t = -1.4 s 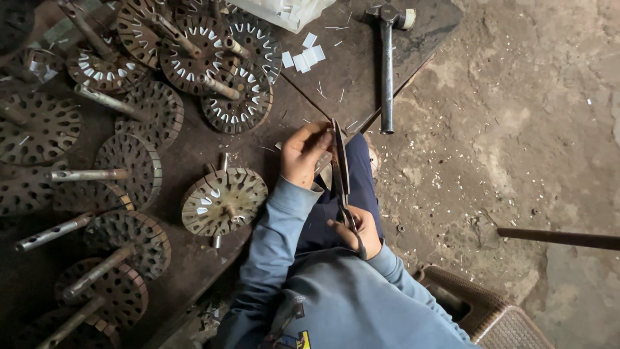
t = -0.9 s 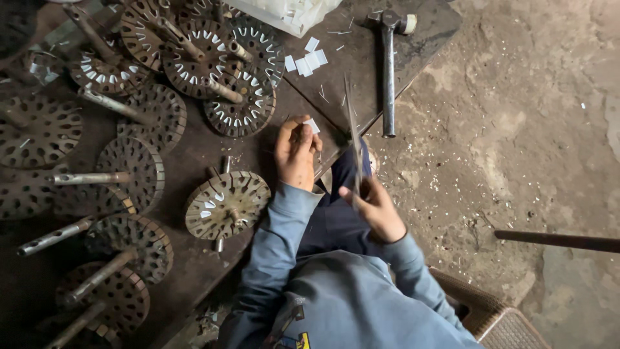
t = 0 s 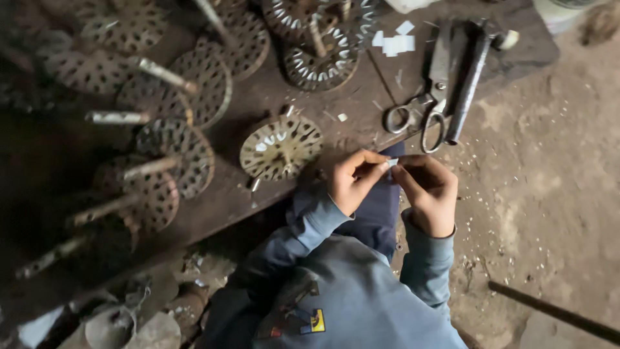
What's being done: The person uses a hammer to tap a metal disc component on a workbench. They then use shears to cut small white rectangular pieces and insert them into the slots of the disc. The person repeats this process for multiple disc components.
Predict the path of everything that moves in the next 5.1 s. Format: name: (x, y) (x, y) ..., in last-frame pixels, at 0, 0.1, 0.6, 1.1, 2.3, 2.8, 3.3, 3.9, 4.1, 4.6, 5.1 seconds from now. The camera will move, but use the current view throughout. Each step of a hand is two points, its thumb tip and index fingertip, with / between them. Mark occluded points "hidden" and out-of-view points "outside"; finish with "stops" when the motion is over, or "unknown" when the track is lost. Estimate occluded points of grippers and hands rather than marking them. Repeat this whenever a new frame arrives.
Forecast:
large metal shears: (438, 89) (438, 89) (438, 89) (438, 89) (438, 89) (454, 98) (431, 175) (393, 189) (394, 184) (379, 182) (381, 180)
slotted metal disc with shaft: (281, 148) (281, 148) (281, 148) (273, 149) (266, 152) (274, 155) stops
small white insulation piece: (391, 163) (384, 169) (312, 190) (294, 143) hidden (293, 172) stops
small white insulation piece: (399, 44) (399, 44) (399, 44) (399, 44) (399, 44) (399, 44) (416, 49) (408, 84) (411, 82) (380, 120) (385, 132)
small white insulation piece: (389, 47) (389, 47) (389, 47) (389, 47) (389, 47) (389, 47) (397, 59) (405, 75) (393, 73) stops
left hand: (385, 165)/(385, 162) (375, 173)/(373, 171) (300, 191)/(290, 197) (255, 134)/(247, 116) (271, 141)/(259, 121) (403, 129)/(416, 111) (414, 72)/(417, 55) (409, 90)/(407, 83) (414, 88)/(407, 86) (390, 123)/(392, 115) (383, 135)/(385, 125)
right hand: (398, 170)/(398, 165) (389, 174)/(388, 172) (309, 196)/(308, 191) (290, 142)/(299, 139) (304, 147)/(313, 125) (424, 132)/(456, 117) (425, 192)/(424, 195) (396, 219)/(380, 206) (401, 221)/(383, 217) (367, 210)/(368, 204) (359, 195)/(372, 194)

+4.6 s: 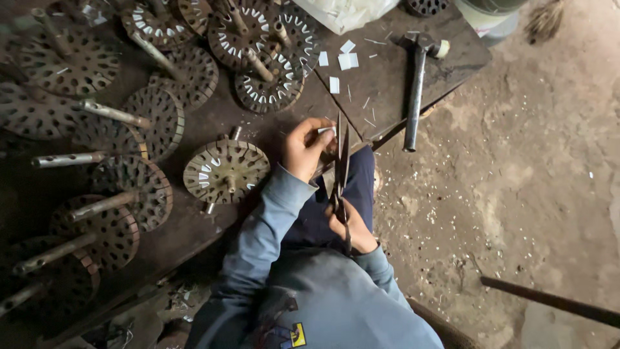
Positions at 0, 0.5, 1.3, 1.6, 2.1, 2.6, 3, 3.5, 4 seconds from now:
small white insulation piece: (326, 131) (336, 142) (337, 145) (333, 139) (328, 134) (320, 139) (317, 136) (336, 135) (338, 138)
left hand: (332, 132)/(333, 124) (330, 144)/(330, 134) (337, 146)/(334, 142) (336, 146)/(333, 131) (329, 139)/(325, 137) (327, 140)/(324, 133) (325, 138)/(321, 128) (332, 138)/(336, 128) (334, 144)/(335, 134)
right hand: (327, 219)/(329, 213) (320, 205)/(333, 203) (333, 209)/(334, 206) (320, 206)/(330, 205) (318, 210)/(330, 210) (317, 214)/(329, 213) (312, 226)/(319, 212) (314, 228)/(323, 215) (317, 222)/(334, 228)

